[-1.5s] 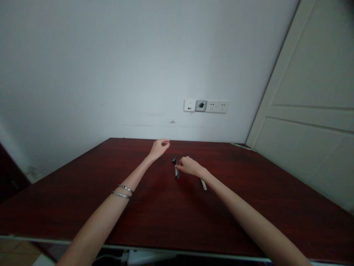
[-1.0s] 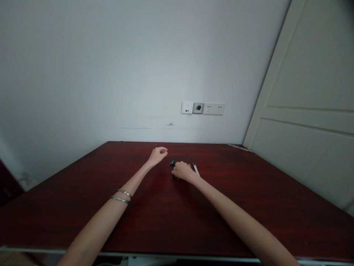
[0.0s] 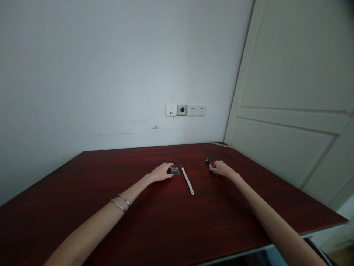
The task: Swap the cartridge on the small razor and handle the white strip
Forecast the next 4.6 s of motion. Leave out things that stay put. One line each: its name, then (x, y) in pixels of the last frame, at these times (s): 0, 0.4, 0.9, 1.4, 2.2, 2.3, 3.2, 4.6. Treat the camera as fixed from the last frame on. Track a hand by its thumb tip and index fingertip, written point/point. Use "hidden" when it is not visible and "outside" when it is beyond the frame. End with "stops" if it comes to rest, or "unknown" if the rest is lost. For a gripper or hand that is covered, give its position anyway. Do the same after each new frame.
teal razor cartridge in clear case: (175, 171) (175, 166) (192, 167) (215, 161) (219, 167) stops
long white strip with dark tip: (188, 180) (188, 180) (188, 180) (188, 180) (188, 180) (188, 180) (185, 174) (228, 170)
left hand: (173, 175)/(174, 165) (174, 171)/(174, 161) (190, 173)/(190, 157) (181, 166)/(182, 163) (171, 165)/(173, 164) (172, 165)/(173, 165) (183, 162)/(182, 167) (185, 156)/(187, 159)
right hand: (210, 169)/(214, 172) (210, 165)/(215, 167) (194, 174)/(189, 164) (218, 167)/(211, 157) (207, 169)/(207, 166) (195, 173)/(199, 173) (186, 173)/(188, 175) (227, 169)/(230, 172)

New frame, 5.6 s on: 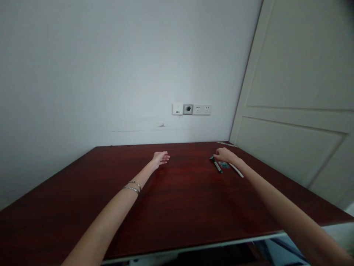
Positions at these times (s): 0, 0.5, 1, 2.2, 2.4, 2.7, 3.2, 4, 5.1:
black and silver razor: (217, 165) (217, 165) (217, 165) (217, 165) (217, 165) (217, 165) (213, 161) (176, 160) (151, 163)
left hand: (168, 152)/(168, 155) (145, 161)/(145, 162) (155, 167)/(153, 162) (154, 166)/(153, 162) (154, 166)/(153, 162) (154, 166)/(153, 162) (153, 166)/(153, 163) (178, 167)/(176, 168) (153, 165)/(151, 169)
right hand: (214, 156)/(217, 157) (176, 165)/(177, 161) (177, 166)/(177, 162) (195, 155)/(194, 151) (212, 155)/(211, 154) (213, 162)/(215, 160) (213, 162)/(214, 160) (177, 155)/(179, 156) (188, 154)/(186, 158)

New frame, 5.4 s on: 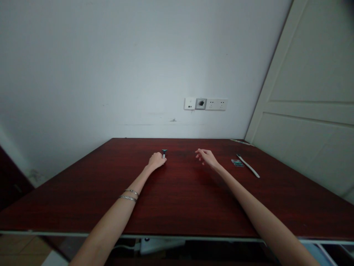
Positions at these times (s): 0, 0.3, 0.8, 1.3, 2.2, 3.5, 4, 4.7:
long white strip with dark tip: (248, 166) (248, 166) (248, 166) (248, 166) hidden (187, 145) (184, 148) (176, 159)
left hand: (165, 159)/(163, 162) (166, 161)/(163, 163) (168, 161)/(164, 163) (169, 159)/(163, 163) (176, 149)/(175, 157) (185, 146)/(184, 153) (184, 148)/(183, 154) (177, 156)/(175, 158)

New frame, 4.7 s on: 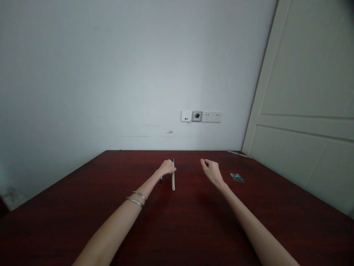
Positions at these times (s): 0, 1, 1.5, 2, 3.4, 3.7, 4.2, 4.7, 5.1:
teal razor cartridge in clear case: (237, 177) (237, 177) (237, 177) (237, 177) (192, 168) (181, 170) (177, 170) (181, 170) (182, 173)
left hand: (174, 170)/(172, 173) (174, 171)/(172, 167) (174, 163)/(172, 164) (168, 159)/(167, 165) (179, 165)/(179, 171) (181, 163)/(178, 171) (177, 163)/(173, 170) (167, 164)/(165, 169) (162, 168)/(159, 174)
right hand: (202, 159)/(202, 167) (199, 163)/(202, 173) (204, 159)/(204, 165) (233, 171)/(236, 161) (191, 174)/(194, 154) (179, 177)/(180, 155) (181, 176)/(180, 166) (184, 176)/(183, 169) (185, 178)/(184, 171)

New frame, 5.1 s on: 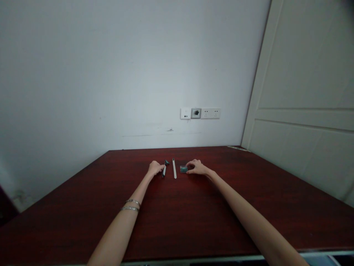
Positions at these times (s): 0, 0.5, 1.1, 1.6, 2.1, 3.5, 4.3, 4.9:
left hand: (164, 166)/(162, 171) (157, 161)/(157, 164) (159, 165)/(159, 165) (161, 163)/(159, 165) (175, 167)/(172, 169) (171, 164)/(166, 166) (180, 174)/(176, 174) (163, 160)/(161, 163)
right hand: (187, 173)/(186, 167) (189, 167)/(188, 160) (204, 164)/(202, 160) (194, 165)/(194, 157) (185, 173)/(182, 160) (197, 162)/(195, 160) (198, 164)/(195, 162) (204, 163)/(201, 159)

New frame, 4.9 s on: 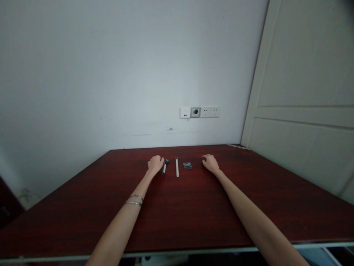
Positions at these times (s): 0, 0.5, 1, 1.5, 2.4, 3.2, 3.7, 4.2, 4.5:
black and silver razor: (165, 167) (165, 167) (165, 167) (165, 167) (166, 164) (176, 154) (179, 157) (178, 160) (176, 164)
left hand: (164, 158)/(161, 162) (153, 164)/(151, 162) (153, 164)/(151, 162) (153, 163)/(151, 160) (166, 168)/(164, 168) (177, 160)/(175, 163) (179, 162)/(178, 166) (161, 151)/(169, 153) (163, 151)/(173, 152)
right hand: (203, 161)/(201, 157) (205, 162)/(202, 159) (204, 162)/(203, 160) (205, 162)/(203, 160) (205, 162)/(202, 160) (182, 154)/(179, 153) (179, 156)/(177, 155) (175, 156)/(177, 159) (174, 156)/(175, 164)

